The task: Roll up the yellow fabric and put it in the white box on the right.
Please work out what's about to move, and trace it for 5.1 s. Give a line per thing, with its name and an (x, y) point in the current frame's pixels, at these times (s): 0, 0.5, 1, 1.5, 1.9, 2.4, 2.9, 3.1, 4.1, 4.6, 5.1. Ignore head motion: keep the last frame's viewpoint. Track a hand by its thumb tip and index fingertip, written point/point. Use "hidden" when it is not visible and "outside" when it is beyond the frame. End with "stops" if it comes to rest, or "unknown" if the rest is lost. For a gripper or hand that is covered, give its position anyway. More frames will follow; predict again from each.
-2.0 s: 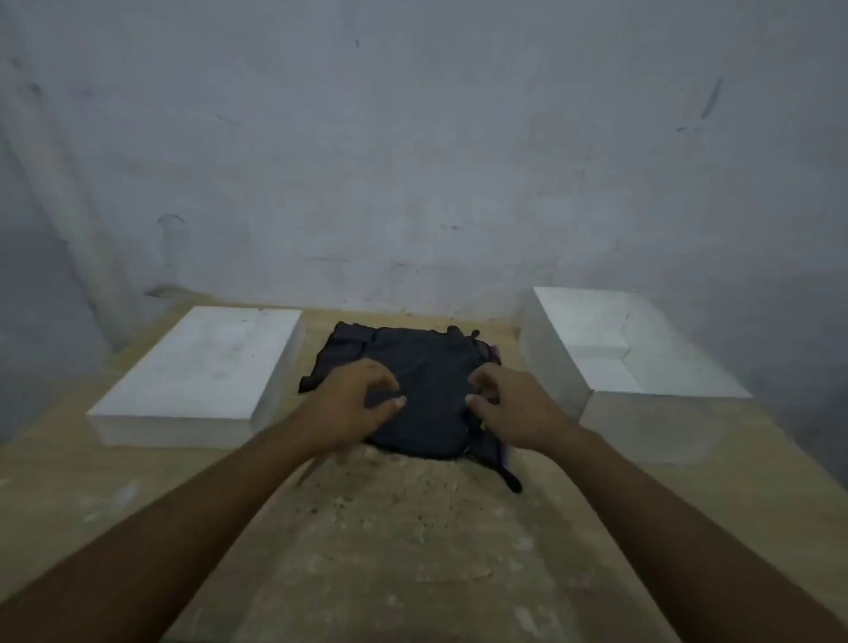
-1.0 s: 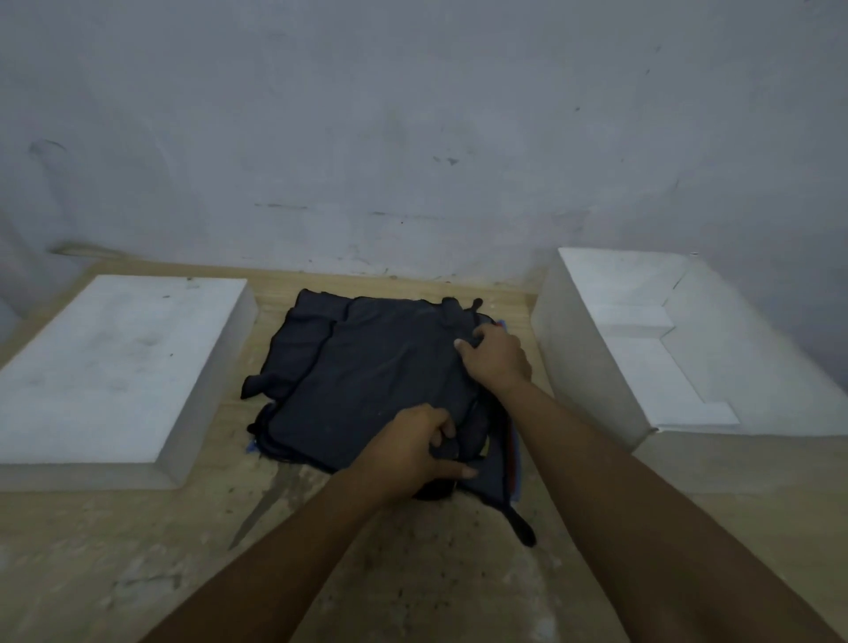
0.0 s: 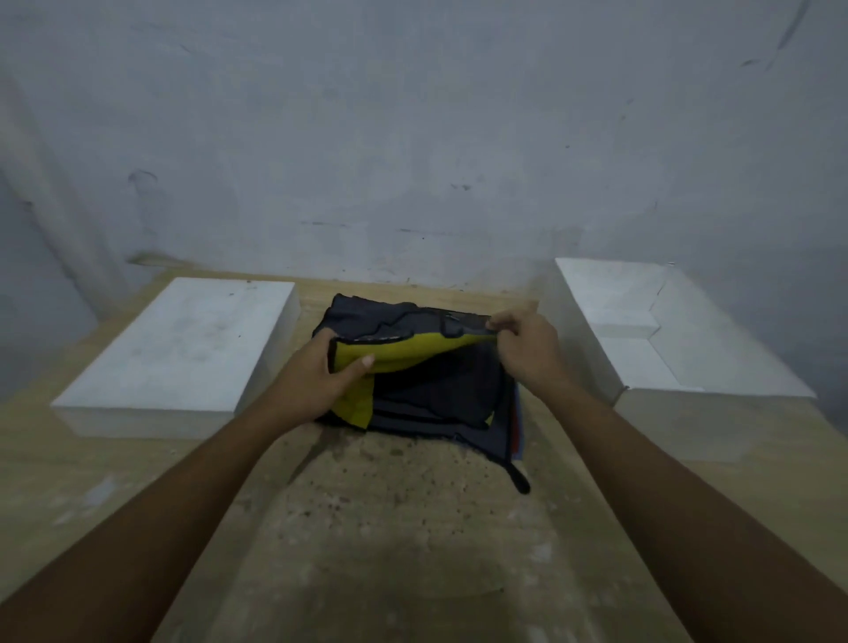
yellow cloth with dark grey back: (404, 350) (411, 457) (410, 509) (408, 481) (408, 452) (402, 460) (408, 456) (407, 487) (405, 512) (408, 499) (413, 502)
left hand: (372, 355)/(351, 356) (313, 533)/(288, 524) (290, 567)/(301, 556) (283, 439)/(295, 437) (307, 408)/(299, 400) (304, 473)/(285, 495) (265, 416)/(277, 419) (266, 457)/(265, 462) (302, 455)/(295, 433) (308, 447)/(289, 431) (317, 502)/(283, 470)
right hand: (506, 331)/(489, 327) (529, 494)/(514, 484) (560, 579)/(546, 577) (546, 467)/(543, 449) (528, 400)/(527, 391) (505, 467)/(522, 464) (541, 427)/(538, 436) (543, 469)/(544, 481) (525, 457)/(526, 458) (527, 458)/(546, 454) (512, 518)/(546, 486)

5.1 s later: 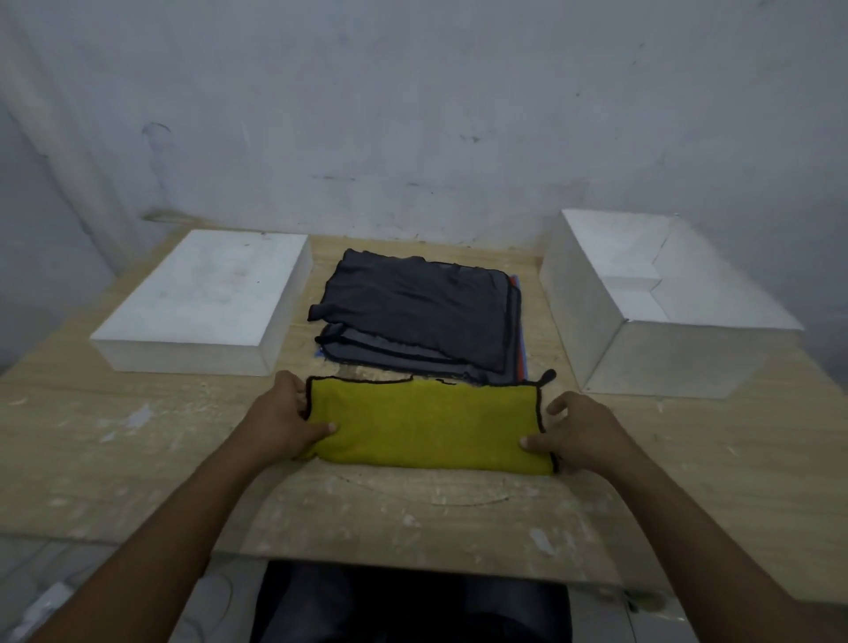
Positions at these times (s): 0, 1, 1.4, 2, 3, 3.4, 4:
yellow cloth with dark grey back: (427, 424) (426, 426) (429, 424) (425, 427) (417, 427) (418, 411) (421, 401)
left hand: (339, 425)/(307, 397) (334, 408)/(302, 386) (334, 400)/(337, 370) (311, 416)/(305, 388) (274, 449)/(293, 443) (284, 400)/(297, 403) (307, 383)/(298, 357)
right hand: (517, 440)/(548, 414) (515, 417)/(547, 422) (520, 406)/(531, 413) (530, 418)/(544, 407) (557, 458)/(552, 458) (559, 401)/(544, 401) (541, 396)/(546, 380)

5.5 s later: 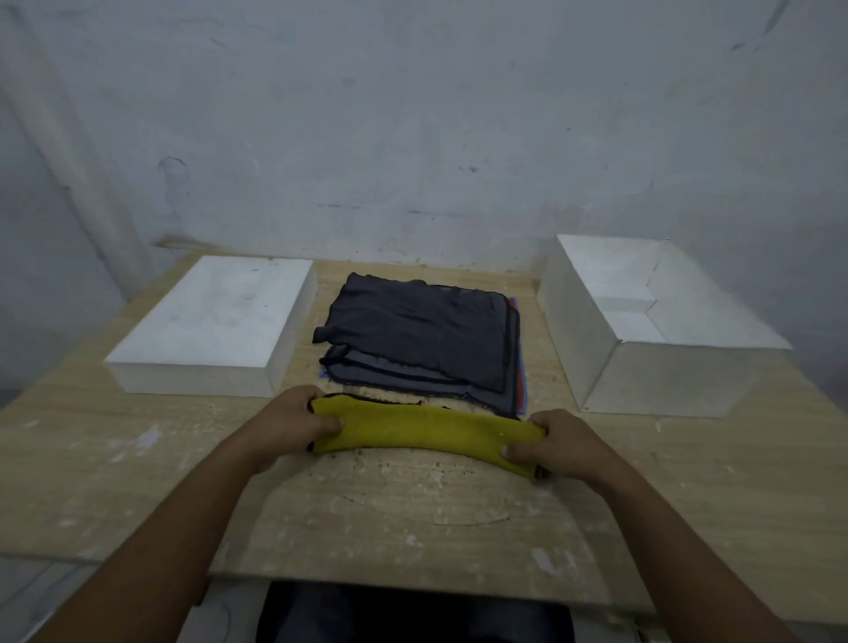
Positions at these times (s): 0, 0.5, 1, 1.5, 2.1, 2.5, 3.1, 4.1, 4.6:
yellow cloth with dark grey back: (424, 427) (424, 431) (440, 434) (446, 436) (461, 436) (468, 430) (481, 408) (459, 422) (467, 407)
left hand: (347, 421)/(335, 415) (339, 385)/(331, 370) (377, 369)/(374, 355) (392, 377)/(387, 364) (436, 376)/(425, 362) (493, 401)/(466, 377) (447, 391)/(431, 381) (451, 411)/(409, 386) (461, 385)/(427, 363)
right hand: (499, 450)/(533, 451) (515, 436)/(533, 443) (523, 412)/(540, 404) (528, 428)/(547, 445) (513, 411)/(532, 408) (494, 376)/(493, 393) (502, 377)/(493, 374) (472, 413)/(505, 395) (478, 387)/(495, 376)

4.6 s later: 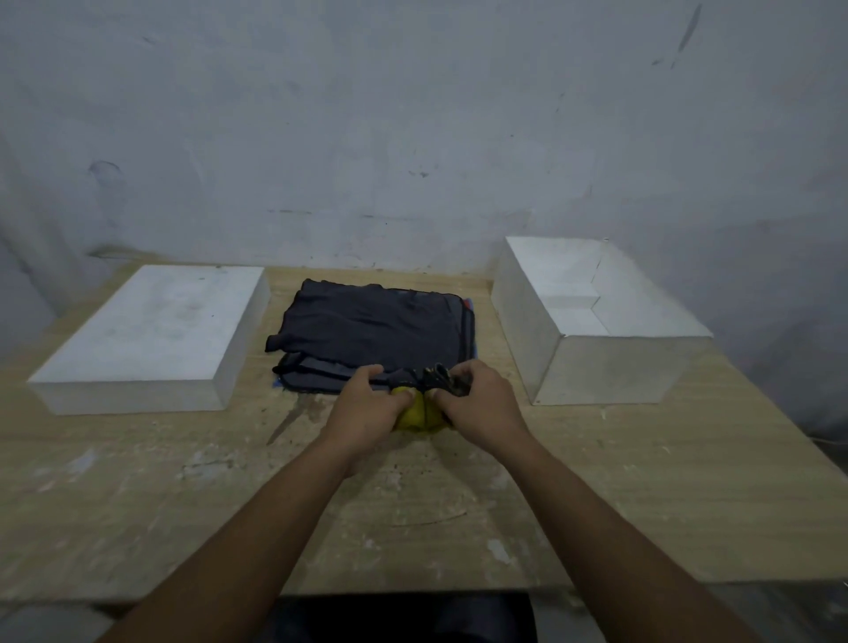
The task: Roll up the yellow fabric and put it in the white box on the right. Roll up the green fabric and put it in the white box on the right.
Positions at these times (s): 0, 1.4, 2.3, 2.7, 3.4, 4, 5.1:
yellow cloth with dark grey back: (421, 407) (537, 312) (560, 283) (532, 304) (531, 307) (552, 287) hidden
left hand: (415, 386)/(382, 366) (524, 312)/(494, 304) (536, 267)/(544, 265) (535, 266)/(528, 264) (534, 265)/(522, 261) (502, 254)/(505, 273) (290, 357)/(291, 346)
right hand: (431, 386)/(448, 375) (547, 313)/(572, 300) (565, 277)/(562, 272) (540, 298)/(529, 297) (539, 308)/(541, 311) (537, 230)/(537, 235) (414, 371)/(419, 372)

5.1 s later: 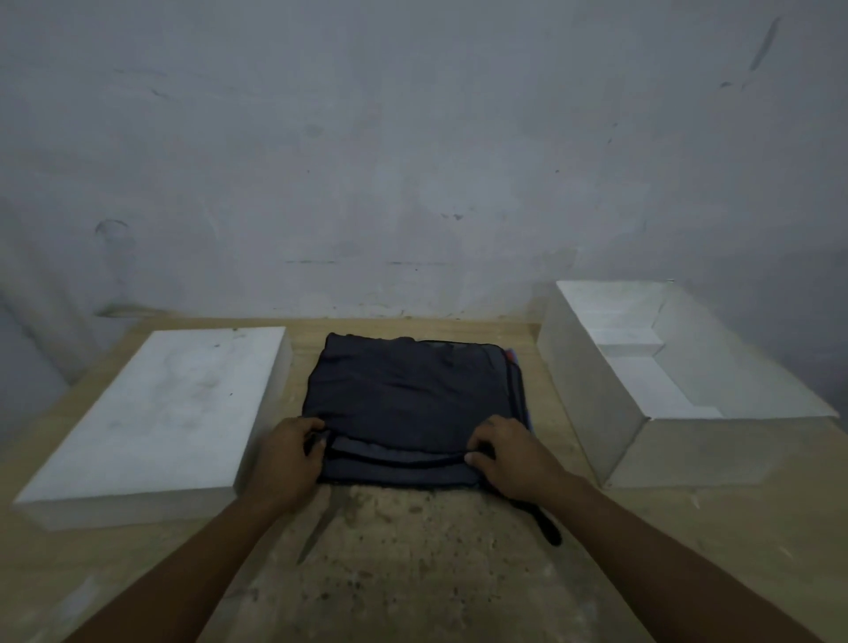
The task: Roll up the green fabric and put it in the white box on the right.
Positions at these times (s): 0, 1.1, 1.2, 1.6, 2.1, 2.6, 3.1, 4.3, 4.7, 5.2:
green cloth with dark grey back: (408, 395) (418, 438) (423, 459) (436, 531) (446, 525) (427, 488) (425, 491) (440, 548) stops
left hand: (320, 441)/(320, 425) (301, 503)/(292, 496) (301, 532)/(298, 520) (283, 614)/(316, 594) (290, 536)/(309, 530) (303, 464)/(318, 460) (318, 468)/(310, 467) (291, 597)/(286, 584) (293, 642)/(314, 575) (316, 569)/(325, 557)
right hand: (464, 453)/(469, 453) (529, 500)/(531, 483) (544, 514)/(539, 498) (587, 642)/(576, 608) (593, 523)/(616, 555) (561, 452)/(554, 447) (535, 445)/(554, 434) (594, 578)/(595, 539) (602, 629)/(586, 579) (595, 563)/(586, 571)

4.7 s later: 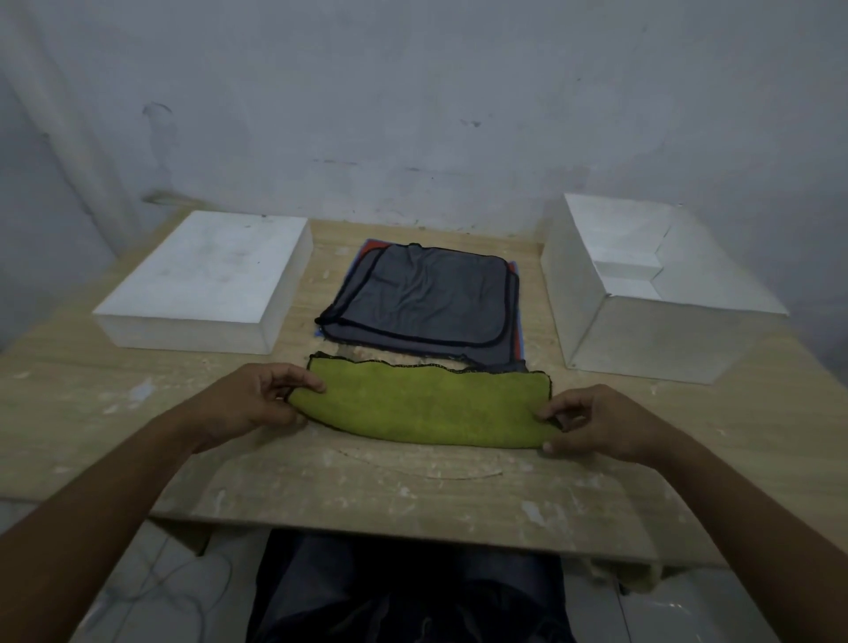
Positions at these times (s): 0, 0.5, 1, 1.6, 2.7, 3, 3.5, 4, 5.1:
green cloth with dark grey back: (427, 404) (430, 399) (424, 379) (424, 377) (414, 379) (438, 386) (400, 379) (404, 382) (424, 381)
left hand: (301, 427)/(320, 391) (321, 380)/(329, 376) (305, 352)/(302, 337) (304, 349)/(300, 322) (476, 387)/(474, 372) (519, 407)/(513, 379) (470, 327)/(465, 365) (471, 384)/(456, 358) (442, 339)/(424, 356)
right hand: (543, 451)/(538, 420) (548, 410)/(538, 412) (549, 360)/(539, 359) (547, 366)/(539, 357) (518, 384)/(531, 372) (542, 373)/(555, 361) (483, 366)/(491, 346) (490, 384)/(511, 382) (443, 360)/(446, 358)

